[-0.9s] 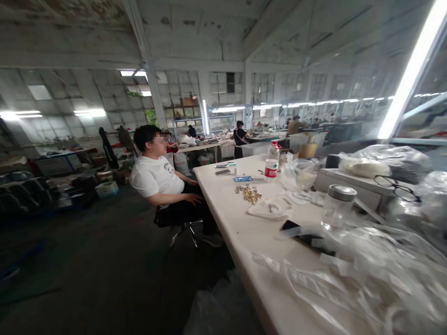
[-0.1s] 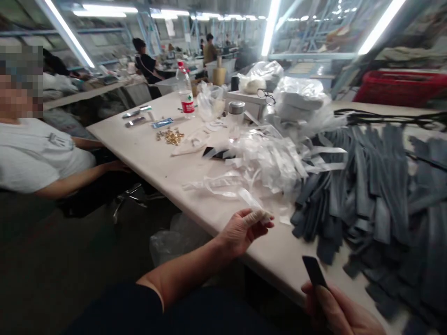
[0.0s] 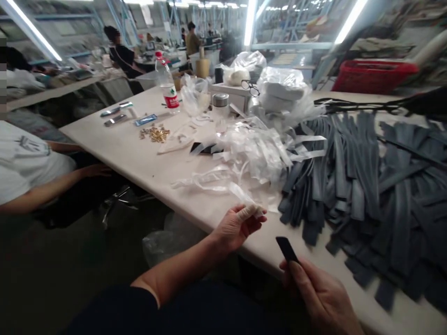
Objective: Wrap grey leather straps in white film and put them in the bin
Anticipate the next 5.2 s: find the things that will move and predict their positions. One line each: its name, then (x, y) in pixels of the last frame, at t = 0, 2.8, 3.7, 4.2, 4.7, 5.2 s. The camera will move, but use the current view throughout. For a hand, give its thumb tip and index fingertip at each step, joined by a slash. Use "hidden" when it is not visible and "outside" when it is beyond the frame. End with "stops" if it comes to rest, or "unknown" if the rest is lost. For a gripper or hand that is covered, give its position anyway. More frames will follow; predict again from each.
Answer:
grey leather strap: (288, 253) (314, 305) outside (311, 320) (298, 297) (297, 296)
white film sleeve: (242, 195) (275, 221) (293, 266) (275, 239) (278, 231) (293, 289)
left hand: (256, 205)/(258, 208) outside outside outside (307, 283)/(307, 281) (290, 258)/(291, 257)

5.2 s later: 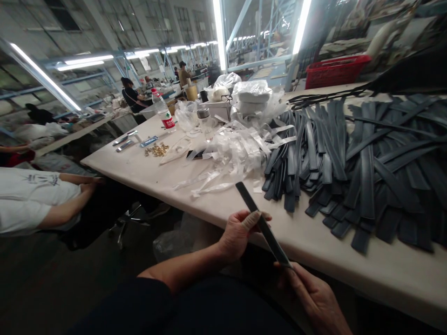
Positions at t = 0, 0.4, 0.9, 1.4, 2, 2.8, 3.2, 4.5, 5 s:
grey leather strap: (276, 249) (279, 240) (280, 243) (274, 247) (273, 237) (278, 238) (280, 232) (230, 219) hidden
white film sleeve: (272, 245) (272, 226) (282, 246) (277, 251) (276, 243) (283, 245) hidden (236, 227) outside
left hand: (260, 214)/(266, 217) (283, 235)/(287, 233) (266, 215)/(270, 216) (264, 207)/(264, 210) (271, 217)/(274, 218) (270, 219)/(282, 224) (280, 223)/(290, 232) unknown
right hand: (285, 271)/(276, 268) (283, 258)/(277, 262) (284, 259)/(278, 261) (277, 260)/(268, 251) (278, 250)/(273, 259) (281, 252)/(275, 256) (276, 240)/(271, 250) outside/(319, 333) unknown

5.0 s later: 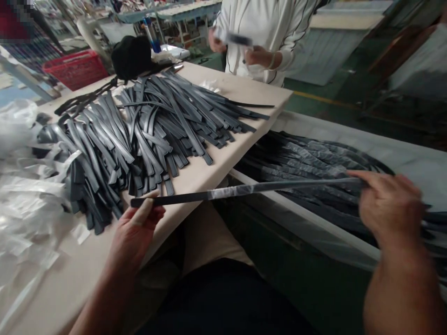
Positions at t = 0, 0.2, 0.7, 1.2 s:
grey leather strap: (251, 189) (324, 171) (325, 177) (320, 178)
white film sleeve: (241, 191) (304, 169) (308, 176) (310, 175)
left hand: (153, 198)/(153, 195) (223, 172)/(220, 162) (221, 196)/(219, 184) (258, 179)/(260, 162)
right hand: (366, 182)/(346, 172) (429, 191)/(418, 182) (328, 178)/(325, 170) (278, 169)/(276, 169)

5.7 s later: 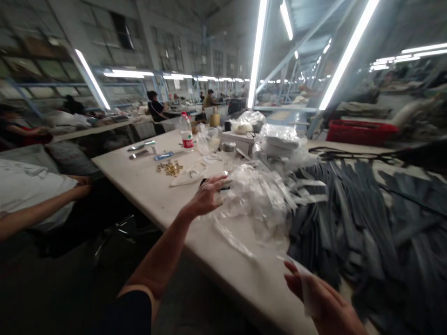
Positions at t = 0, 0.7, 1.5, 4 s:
white film sleeve: hidden (275, 253) (274, 254) (326, 292)
left hand: (223, 195)/(231, 182) (298, 295)/(297, 303) (292, 287)/(290, 304) (358, 328)/(350, 326)

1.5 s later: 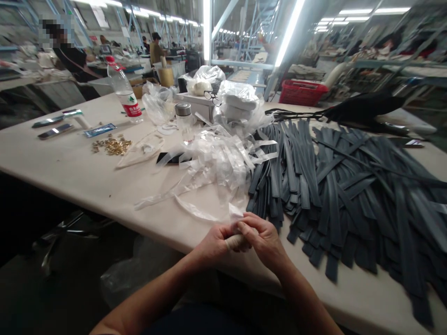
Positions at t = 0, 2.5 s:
white film sleeve: (236, 213) (275, 232)
left hand: (250, 237)/(249, 248) (295, 251)/(290, 249)

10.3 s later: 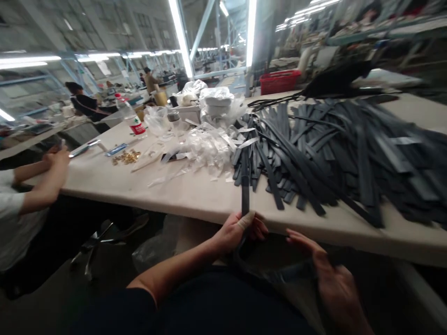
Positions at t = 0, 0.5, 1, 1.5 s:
white film sleeve: (286, 274) (296, 257) (305, 259) hidden
grey leather strap: (251, 267) (301, 240) (300, 257) (304, 244)
left hand: (255, 211)/(263, 220) (297, 248)/(293, 258) (292, 251)/(286, 250) (307, 259)/(296, 267)
right hand: (312, 245)/(289, 232) (306, 223)/(284, 222) (333, 223)/(308, 221) (313, 227)/(291, 228)

